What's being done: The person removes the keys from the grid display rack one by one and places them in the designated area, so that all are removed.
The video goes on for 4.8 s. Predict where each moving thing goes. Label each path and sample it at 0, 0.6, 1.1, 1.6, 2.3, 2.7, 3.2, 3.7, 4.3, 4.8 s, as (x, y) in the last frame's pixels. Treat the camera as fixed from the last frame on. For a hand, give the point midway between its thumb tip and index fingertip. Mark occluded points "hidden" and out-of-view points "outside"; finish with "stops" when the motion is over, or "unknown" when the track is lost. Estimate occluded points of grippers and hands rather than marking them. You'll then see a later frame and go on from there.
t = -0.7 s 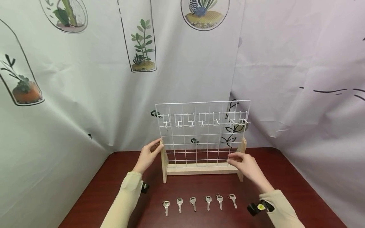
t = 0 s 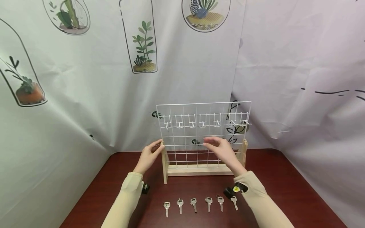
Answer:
silver key: (168, 131) (168, 131) (168, 131) (168, 131) (167, 134) (168, 135) (167, 135) (169, 136) (190, 133) (216, 131)
right hand: (201, 143) (180, 135) (170, 134) (164, 132) (163, 132) (164, 133) (163, 133) (166, 135) (187, 131) (216, 129)

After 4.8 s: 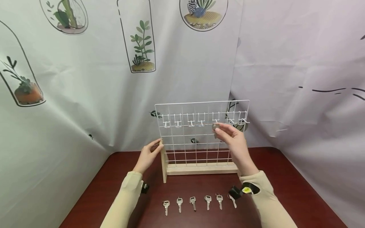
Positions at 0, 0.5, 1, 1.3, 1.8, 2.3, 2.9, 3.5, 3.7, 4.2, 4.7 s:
silver key: (215, 130) (242, 133) (251, 141) (252, 150) (248, 167) (246, 181) (243, 190) (245, 195) stops
right hand: (214, 128) (242, 131) (250, 140) (251, 148) (248, 164) (246, 177) (241, 189) (241, 194) (241, 194) stops

